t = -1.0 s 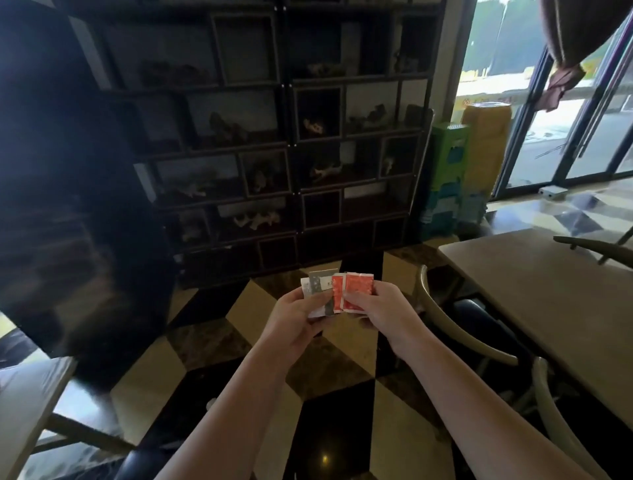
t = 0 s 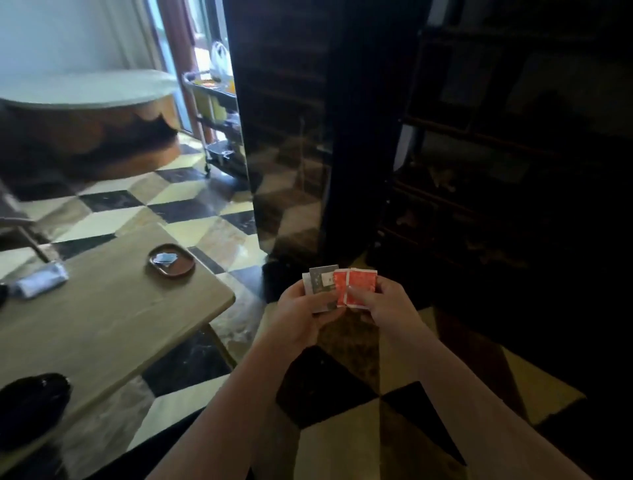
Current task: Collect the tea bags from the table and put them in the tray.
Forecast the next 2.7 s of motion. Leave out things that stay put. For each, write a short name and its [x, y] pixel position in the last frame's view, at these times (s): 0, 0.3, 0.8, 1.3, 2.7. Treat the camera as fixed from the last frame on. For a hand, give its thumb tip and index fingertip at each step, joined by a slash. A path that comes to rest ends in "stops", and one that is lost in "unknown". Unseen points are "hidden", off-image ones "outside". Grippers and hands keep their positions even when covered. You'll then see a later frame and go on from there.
bunch of red and grey tea bags: [339, 288] [326, 246] [277, 234] [214, 229] [175, 260]
left hand: [341, 291]/[338, 278] [327, 253]/[320, 243] [280, 240]/[270, 240] [212, 237]/[208, 235] [173, 262]/[169, 274]
right hand: [348, 281]/[346, 281] [330, 240]/[328, 239] [282, 230]/[278, 230] [217, 224]/[215, 224] [176, 253]/[170, 252]

